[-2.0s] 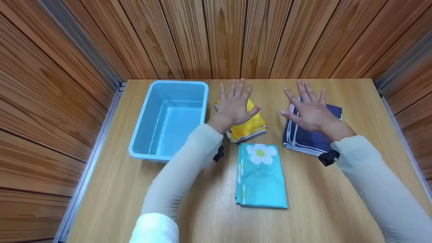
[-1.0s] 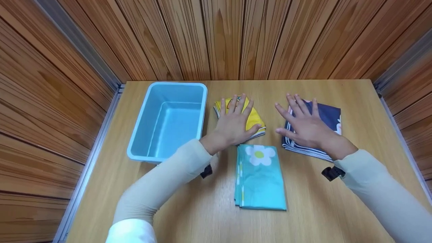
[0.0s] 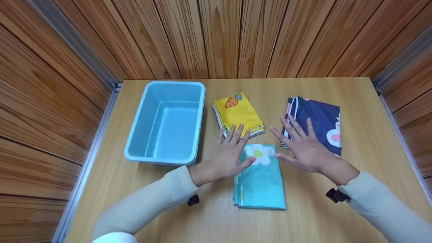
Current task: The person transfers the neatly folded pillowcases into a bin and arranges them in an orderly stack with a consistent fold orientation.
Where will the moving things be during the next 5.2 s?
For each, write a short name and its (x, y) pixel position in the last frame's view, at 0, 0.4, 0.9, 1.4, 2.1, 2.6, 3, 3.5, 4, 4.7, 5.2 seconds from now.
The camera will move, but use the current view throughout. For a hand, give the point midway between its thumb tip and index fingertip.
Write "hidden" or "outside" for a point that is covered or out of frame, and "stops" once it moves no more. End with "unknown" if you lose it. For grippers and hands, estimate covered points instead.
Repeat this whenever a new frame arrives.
left hand: (256, 145) (254, 149) (250, 153) (250, 156) (249, 161) (249, 162) (248, 160) (244, 156) (244, 155) (246, 153) (248, 156)

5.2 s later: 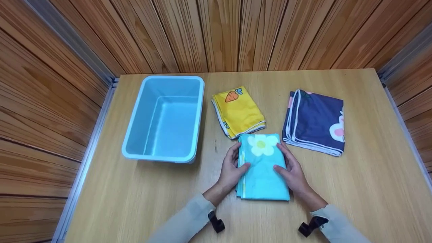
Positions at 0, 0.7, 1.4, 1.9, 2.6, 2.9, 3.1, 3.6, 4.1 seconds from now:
right hand: (279, 154) (276, 156) (269, 160) stops

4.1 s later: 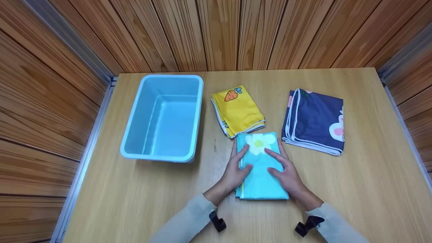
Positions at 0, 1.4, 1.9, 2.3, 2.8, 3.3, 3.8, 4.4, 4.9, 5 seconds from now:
folded turquoise pillowcase with white flower: (261, 165) (260, 163) (261, 160) (260, 160) (260, 159) (260, 157) (259, 155) (258, 153) stops
left hand: (253, 154) (252, 149) (252, 147) (251, 146) (251, 145) (251, 143) (250, 141) (249, 139) (248, 135) (248, 135)
right hand: (269, 159) (271, 153) (272, 152) (272, 151) (272, 149) (272, 148) (272, 146) (271, 143) stops

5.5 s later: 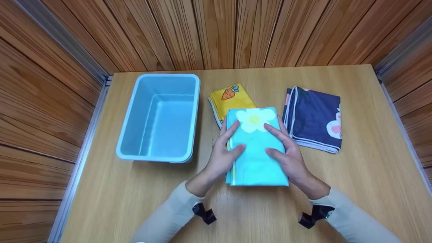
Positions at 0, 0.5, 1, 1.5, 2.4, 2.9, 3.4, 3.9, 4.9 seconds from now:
folded turquoise pillowcase with white flower: (256, 146) (255, 142) (255, 140) (253, 136) (250, 131) (244, 128) (234, 129) (222, 128) (207, 125)
left hand: (245, 131) (244, 127) (244, 124) (242, 120) (239, 116) (233, 113) (223, 113) (212, 112) (197, 110)
right hand: (270, 136) (269, 132) (269, 129) (268, 124) (264, 120) (257, 117) (248, 117) (238, 117) (223, 114)

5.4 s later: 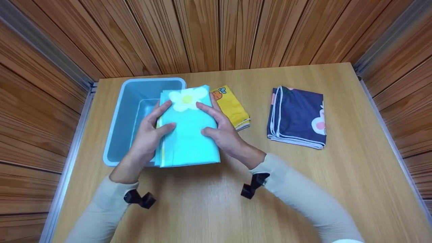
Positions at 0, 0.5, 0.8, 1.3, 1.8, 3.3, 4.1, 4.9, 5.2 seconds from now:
folded turquoise pillowcase with white flower: (187, 126) (178, 126) (172, 126) (167, 126) (161, 125) (150, 124) stops
left hand: (176, 112) (167, 111) (161, 111) (157, 111) (153, 110) (142, 109) (139, 107) stops
right hand: (202, 116) (193, 114) (187, 115) (183, 115) (178, 114) (165, 115) stops

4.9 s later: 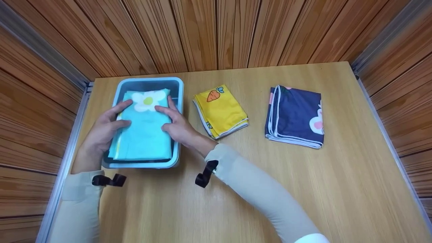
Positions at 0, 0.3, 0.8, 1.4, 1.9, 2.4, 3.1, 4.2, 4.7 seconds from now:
folded turquoise pillowcase with white flower: (143, 125) (143, 125) (159, 134) stops
left hand: (135, 109) (134, 110) (130, 105) (130, 105) (132, 104) (138, 108) (160, 116) (201, 119) (219, 124)
right hand: (162, 116) (161, 116) (159, 116) (163, 114) (164, 115) (172, 116) (190, 115) (214, 113) (221, 113)

